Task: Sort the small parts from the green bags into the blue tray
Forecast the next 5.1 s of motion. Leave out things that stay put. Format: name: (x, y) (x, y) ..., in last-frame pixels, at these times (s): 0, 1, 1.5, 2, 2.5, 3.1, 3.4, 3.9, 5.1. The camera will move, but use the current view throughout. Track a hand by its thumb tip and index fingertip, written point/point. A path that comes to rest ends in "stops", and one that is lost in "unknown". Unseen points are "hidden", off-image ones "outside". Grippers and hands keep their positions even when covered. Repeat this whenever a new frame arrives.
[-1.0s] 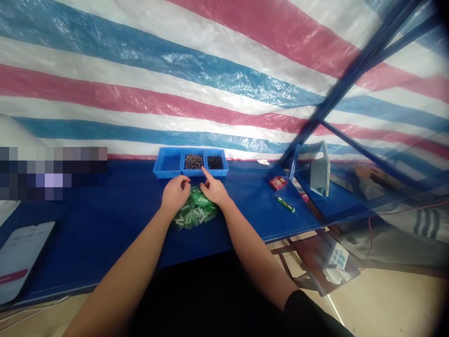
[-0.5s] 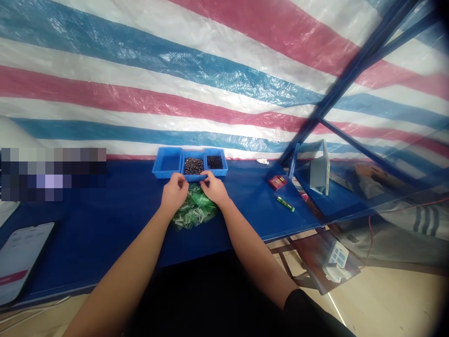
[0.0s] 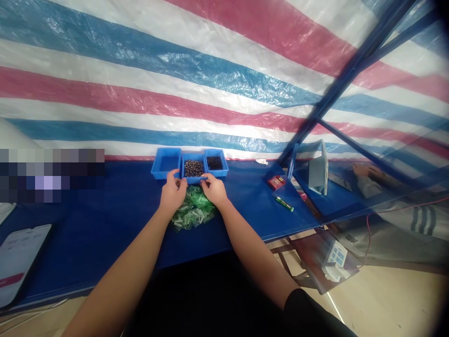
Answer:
blue plastic bin: (193, 167) (181, 166) (190, 168) (194, 169) (192, 169) (197, 168) (195, 168) (192, 168) (193, 172)
bunch of small metallic parts: (194, 168) (181, 172) (189, 174) (193, 176) (192, 176) (196, 178) (195, 181) (193, 182) (190, 185)
left hand: (186, 180)/(179, 170) (173, 176)/(164, 163) (182, 179)/(172, 163) (187, 181)/(177, 164) (188, 181)/(177, 164) (191, 182)/(180, 164) (189, 181)/(179, 164) (182, 182)/(173, 162) (177, 183)/(178, 164)
right hand: (202, 181)/(200, 177) (202, 181)/(202, 172) (208, 171)/(199, 175) stops

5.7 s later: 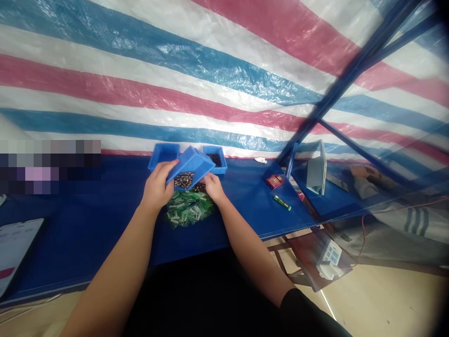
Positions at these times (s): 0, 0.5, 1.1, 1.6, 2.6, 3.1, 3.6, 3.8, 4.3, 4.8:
blue plastic bin: (191, 168) (189, 166) (189, 166) (188, 165) (187, 164) (190, 168) (194, 170) (188, 164) (161, 155) (186, 157)
bunch of small metallic parts: (186, 181) (184, 180) (183, 179) (183, 183) (187, 195) stops
left hand: (173, 180)/(178, 161) (171, 178)/(175, 159) (171, 177)/(174, 159) (170, 178)/(173, 160) (170, 178)/(173, 158) (172, 180)/(177, 162) (174, 182)/(179, 164) (171, 178)/(169, 159) (155, 170)/(140, 156) (174, 166)/(172, 164)
right hand: (203, 172)/(197, 178) (197, 179)/(193, 178) (186, 195)/(185, 183) (187, 195)/(187, 181) (185, 194)/(188, 183) (186, 190)/(190, 181) unknown

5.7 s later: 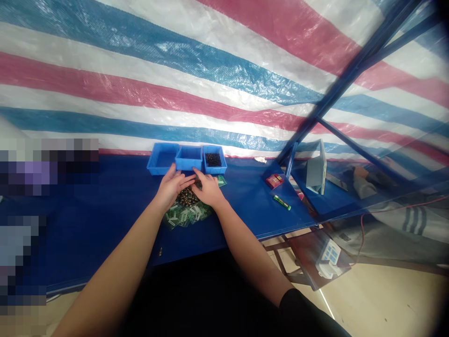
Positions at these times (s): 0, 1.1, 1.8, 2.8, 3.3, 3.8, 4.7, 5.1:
bunch of small black parts: (213, 160) (213, 160) (213, 160) (213, 160) (213, 160) (213, 160) (213, 160) (217, 152)
left hand: (186, 174)/(174, 161) (188, 180)/(191, 170) (166, 173)/(168, 166) (174, 176)/(174, 166) (174, 176)/(175, 166) (174, 176)/(175, 166) (175, 177)/(173, 164) (173, 171)/(173, 163)
right hand: (193, 185)/(194, 168) (195, 184)/(191, 177) (195, 183)/(189, 179) (198, 179)/(191, 174) (153, 269)/(162, 243) (172, 221)/(177, 217) (220, 171)/(220, 167) (223, 169)/(222, 165)

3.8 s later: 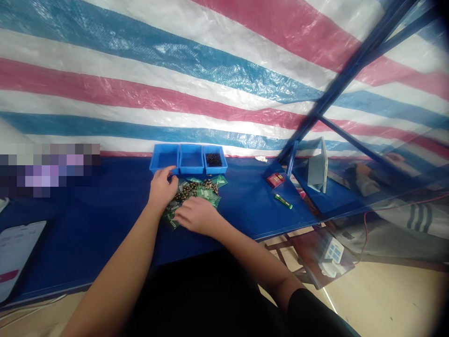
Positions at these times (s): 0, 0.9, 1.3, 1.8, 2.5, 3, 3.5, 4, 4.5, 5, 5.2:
blue plastic bin: (215, 160) (214, 160) (218, 153) (188, 164) (189, 167) (192, 166) (190, 166) (191, 166) (225, 157) stops
bunch of small black parts: (214, 160) (214, 160) (217, 152) (189, 172) (190, 176) (194, 184) (197, 191) stops
left hand: (175, 177)/(176, 167) (176, 178)/(174, 165) (174, 172)/(174, 165) (180, 175)/(170, 160) (184, 182)/(172, 161) (186, 184)/(179, 167) (184, 185)/(179, 169) (184, 184)/(179, 170) (179, 177)/(179, 166) (176, 176)/(176, 165) (176, 175)/(176, 164)
right hand: (174, 222)/(178, 218) (221, 171)/(221, 167) (223, 170)/(223, 166) (202, 183)/(200, 178) (206, 181)/(201, 177) (206, 183)/(200, 179) (206, 184)/(199, 183) (207, 179)/(204, 173) (229, 166)/(227, 165) (233, 164)/(232, 165) (227, 165)/(233, 161)

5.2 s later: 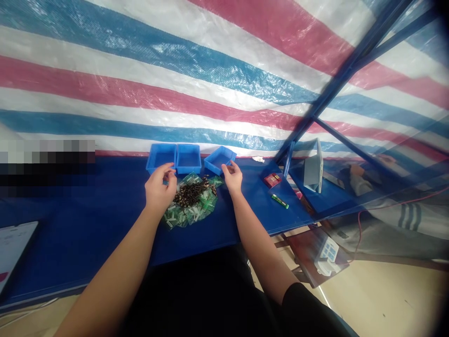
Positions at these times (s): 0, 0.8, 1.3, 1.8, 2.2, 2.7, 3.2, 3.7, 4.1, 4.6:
blue plastic bin: (220, 160) (211, 161) stops
bunch of small black parts: (194, 190) (194, 190) (194, 190) (194, 190) (194, 190) (195, 190) (193, 192) (193, 193) (202, 178) (196, 186)
left hand: (173, 175)/(173, 164) (167, 175)/(163, 164) (167, 174)/(167, 165) (171, 177)/(168, 165) (176, 179)/(168, 162) (186, 220)/(177, 195) (190, 216)/(177, 192) (190, 210)/(175, 188) stops
right hand: (225, 165)/(231, 161) (221, 172)/(219, 169) (223, 171)/(224, 165) (221, 172)/(222, 163) (220, 172)/(221, 163) (189, 199)/(189, 178) (189, 208)/(190, 180) (193, 202)/(186, 186) (195, 180)/(195, 173) (191, 189)/(186, 179)

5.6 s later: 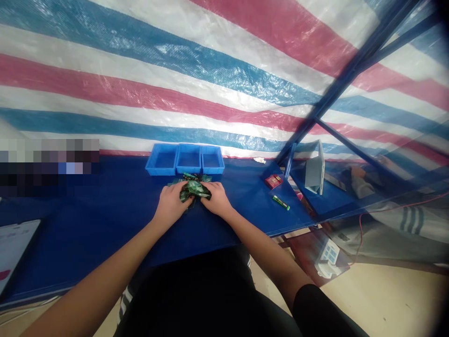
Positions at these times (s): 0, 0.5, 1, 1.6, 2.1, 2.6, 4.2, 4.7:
pile of small green bags: (193, 190) (193, 193) (190, 199) (192, 194) (193, 194) (193, 189) (195, 193) (198, 192)
left hand: (191, 196)/(189, 183) (185, 189)/(184, 185) (193, 219)/(189, 193) (194, 206)/(184, 188) (197, 213)/(192, 191) (196, 202)/(193, 186) (194, 174)/(192, 171) (202, 213)/(201, 178)
right hand: (203, 198)/(200, 183) (211, 190)/(207, 181) (212, 185)/(210, 179) (213, 189)/(208, 178) (203, 213)/(208, 184) (198, 199)/(204, 174) (219, 166)/(218, 167) (214, 168)/(213, 170)

